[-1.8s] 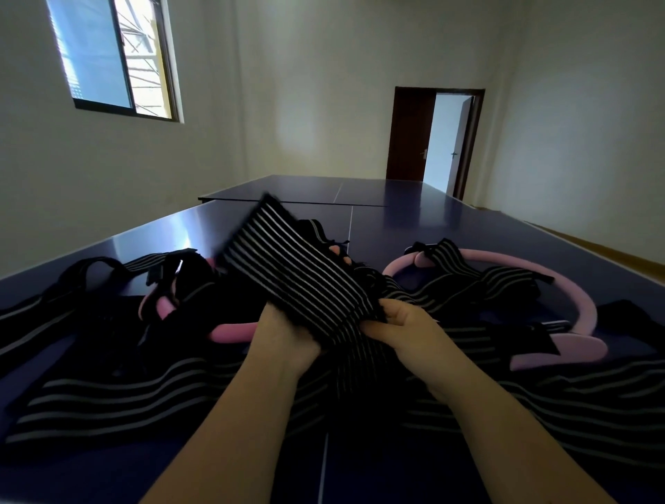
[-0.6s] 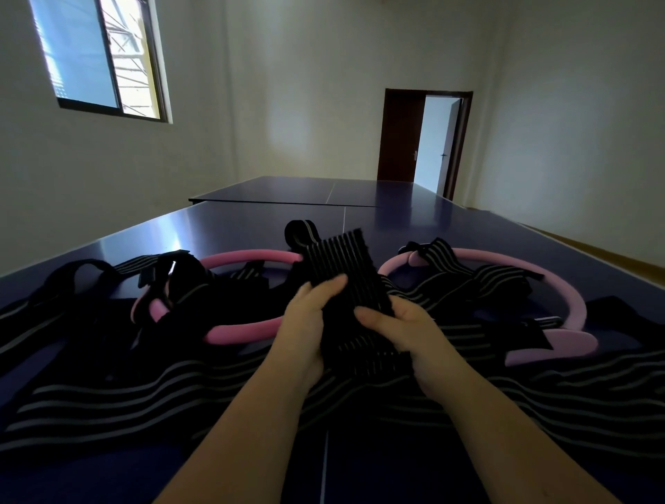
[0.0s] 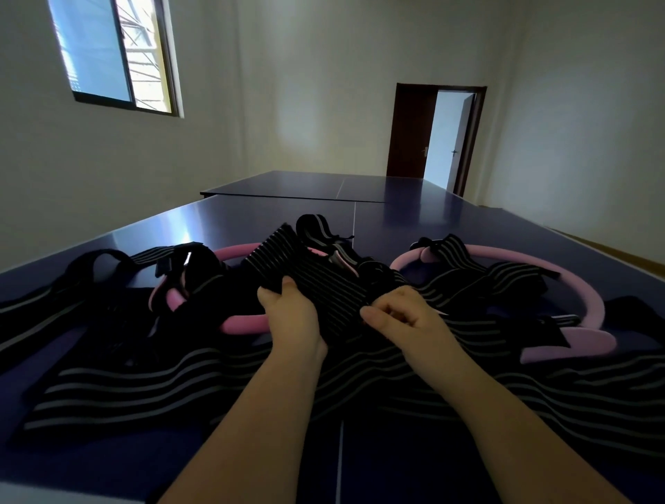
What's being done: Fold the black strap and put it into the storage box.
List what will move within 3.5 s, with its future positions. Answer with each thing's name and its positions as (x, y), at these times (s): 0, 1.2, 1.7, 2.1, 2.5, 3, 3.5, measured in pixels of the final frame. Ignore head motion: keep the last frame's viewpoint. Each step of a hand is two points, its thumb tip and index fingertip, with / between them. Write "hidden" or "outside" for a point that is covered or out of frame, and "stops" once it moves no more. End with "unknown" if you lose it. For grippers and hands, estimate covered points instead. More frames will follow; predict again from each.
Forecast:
black strap with thin grey stripes: (327, 291) (365, 289) (372, 293) (378, 293) (376, 295) (389, 292) (389, 309)
left hand: (290, 278)/(287, 270) (335, 288)/(347, 267) (345, 296)/(365, 278) (360, 290)/(362, 273) (364, 310)/(371, 275) (386, 290)/(385, 280) (379, 286)/(385, 279)
right hand: (359, 312)/(369, 326) (400, 289)/(397, 280) (400, 286)/(392, 280) (404, 284)/(399, 278) (398, 284)/(393, 281) (394, 293)/(409, 261) (393, 297)/(397, 293)

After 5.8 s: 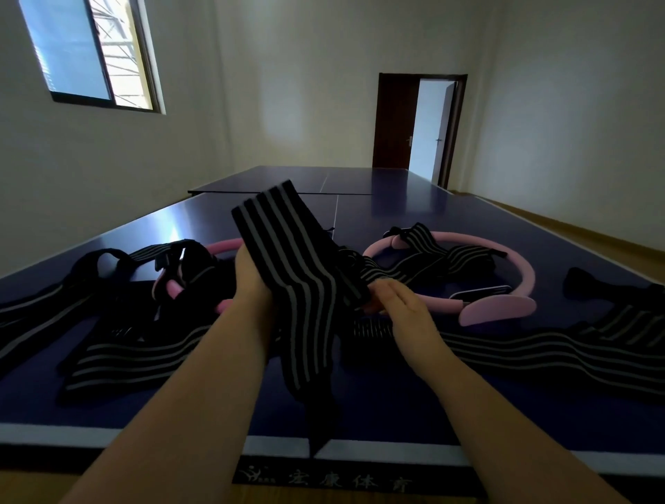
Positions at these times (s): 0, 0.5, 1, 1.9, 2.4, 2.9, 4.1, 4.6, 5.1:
black strap with grey stripes: hidden (313, 273) (318, 274) (325, 296) (321, 296) (319, 283) (321, 291) (309, 283) (308, 268)
right hand: (371, 284)/(358, 288) (322, 268)/(334, 300) (325, 253)/(313, 233) (344, 259)/(342, 238) (343, 279)/(330, 272) (330, 279)/(319, 269) (339, 274)/(321, 252) (338, 288)/(310, 290) (330, 264)/(326, 278)

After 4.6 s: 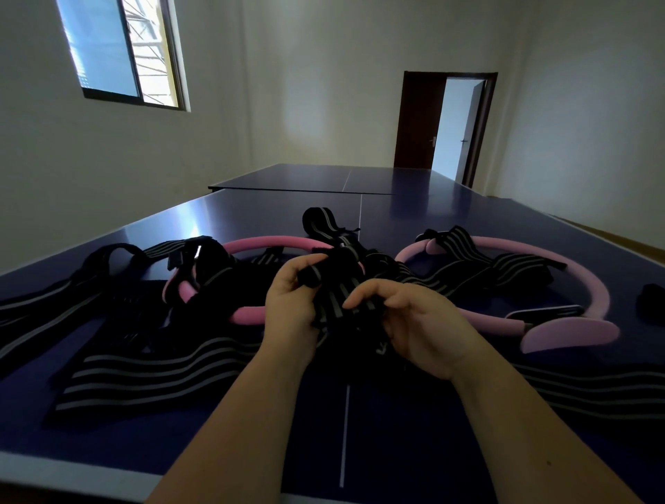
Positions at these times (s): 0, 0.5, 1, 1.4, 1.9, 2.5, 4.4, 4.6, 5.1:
black strap with grey stripes: (345, 296) (345, 278) (365, 279) (361, 281) (362, 288) (380, 299) (361, 345) stops
black strap with grey stripes: (179, 372) (179, 372) (179, 372) (179, 372) (179, 372) (179, 372) (376, 288) (382, 267) (307, 348)
left hand: (321, 284)/(327, 260) (338, 278)/(326, 247) (347, 295)/(345, 262) (337, 298)/(348, 268) (331, 291)/(348, 263) (352, 301)/(360, 273) (363, 291)/(359, 254) (314, 280)/(321, 251) unknown
right hand: (381, 304)/(347, 305) (370, 274)/(364, 289) (386, 264)/(376, 282) (380, 269)/(383, 286) (381, 277)/(374, 270) (376, 282)/(371, 267) (402, 268)/(378, 259) (437, 266)/(410, 251) (357, 449)/(308, 416)

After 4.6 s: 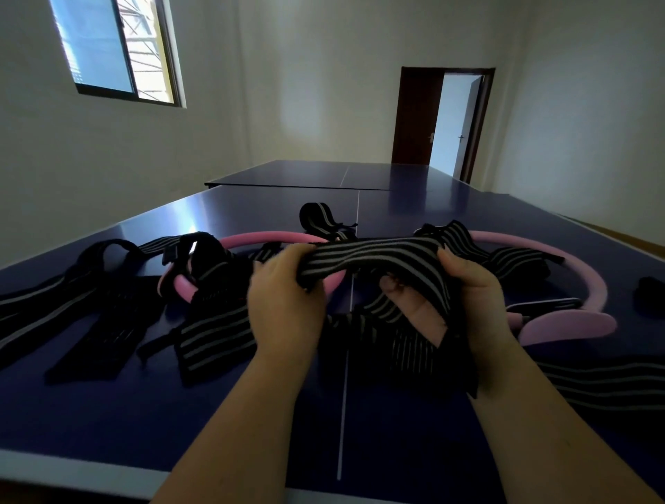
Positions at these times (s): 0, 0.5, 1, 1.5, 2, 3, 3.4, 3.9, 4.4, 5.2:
black strap with grey stripes: (379, 260) (303, 342) (364, 307) (373, 283) (360, 284) (348, 298) (369, 303) (349, 284) (368, 278) (330, 268)
right hand: (435, 257)/(407, 243) (353, 441)/(305, 408) (374, 264)/(354, 256) (375, 274)/(361, 267) (369, 282)/(374, 235) (356, 290)/(357, 257) (376, 276)/(364, 262) (353, 293)/(340, 267) (371, 288)/(358, 255) (356, 287)/(353, 269)

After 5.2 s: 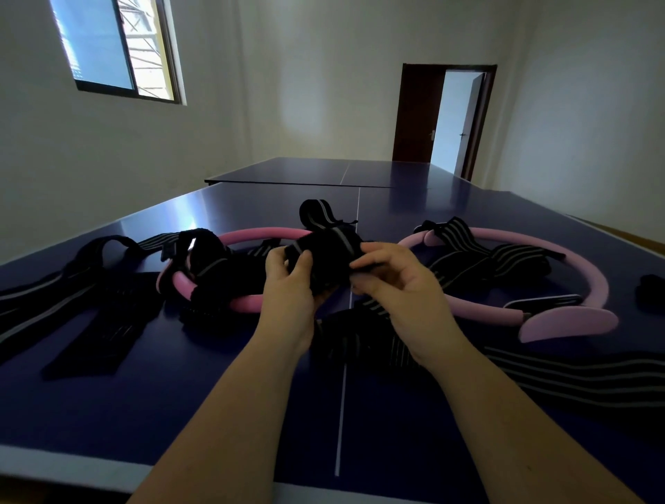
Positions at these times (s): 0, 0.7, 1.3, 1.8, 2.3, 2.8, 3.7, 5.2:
black strap with grey stripes: (327, 260) (381, 283) (383, 309) (356, 370) stops
black strap with grey stripes: (480, 260) (480, 260) (480, 260) (469, 267) (467, 269) (366, 268) (357, 258) (371, 267)
left hand: (309, 252)/(312, 243) (356, 269)/(369, 252) (328, 284)/(304, 275) (324, 287)/(323, 280) (385, 356)/(373, 354) (348, 289)/(356, 275) (349, 247)/(344, 234) (351, 271)/(356, 257)
right hand: (355, 283)/(353, 264) (376, 262)/(389, 234) (377, 278)/(382, 282) (383, 301)/(384, 284) (399, 280)/(399, 290) (383, 251)/(366, 252) (372, 260)/(357, 243) (401, 261)/(391, 248)

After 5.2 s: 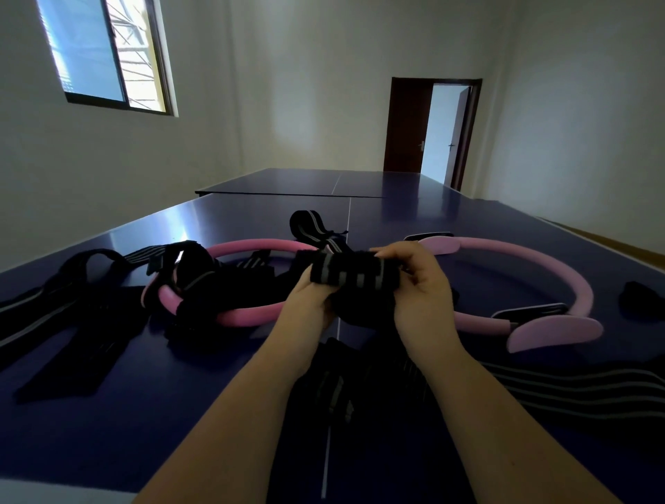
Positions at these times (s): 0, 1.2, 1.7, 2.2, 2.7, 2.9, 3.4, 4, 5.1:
black strap with grey stripes: (356, 281) (355, 275) (354, 265) (365, 269) (342, 258) (334, 252) (334, 249) (325, 246) (334, 244)
left hand: (338, 284)/(343, 269) (340, 264)/(346, 260) (326, 259)/(341, 243) (345, 267)/(352, 248) (315, 257)/(324, 242) (308, 254)/(319, 238) (306, 253)/(315, 234) (304, 251)/(308, 233) (305, 254)/(331, 242)
right hand: (387, 273)/(376, 261) (379, 278)/(368, 266) (375, 282)/(373, 255) (396, 266)/(376, 273) (365, 276)/(364, 278) (371, 279)/(372, 284) (384, 292)/(387, 307) (398, 269)/(412, 301) (373, 268)/(372, 294)

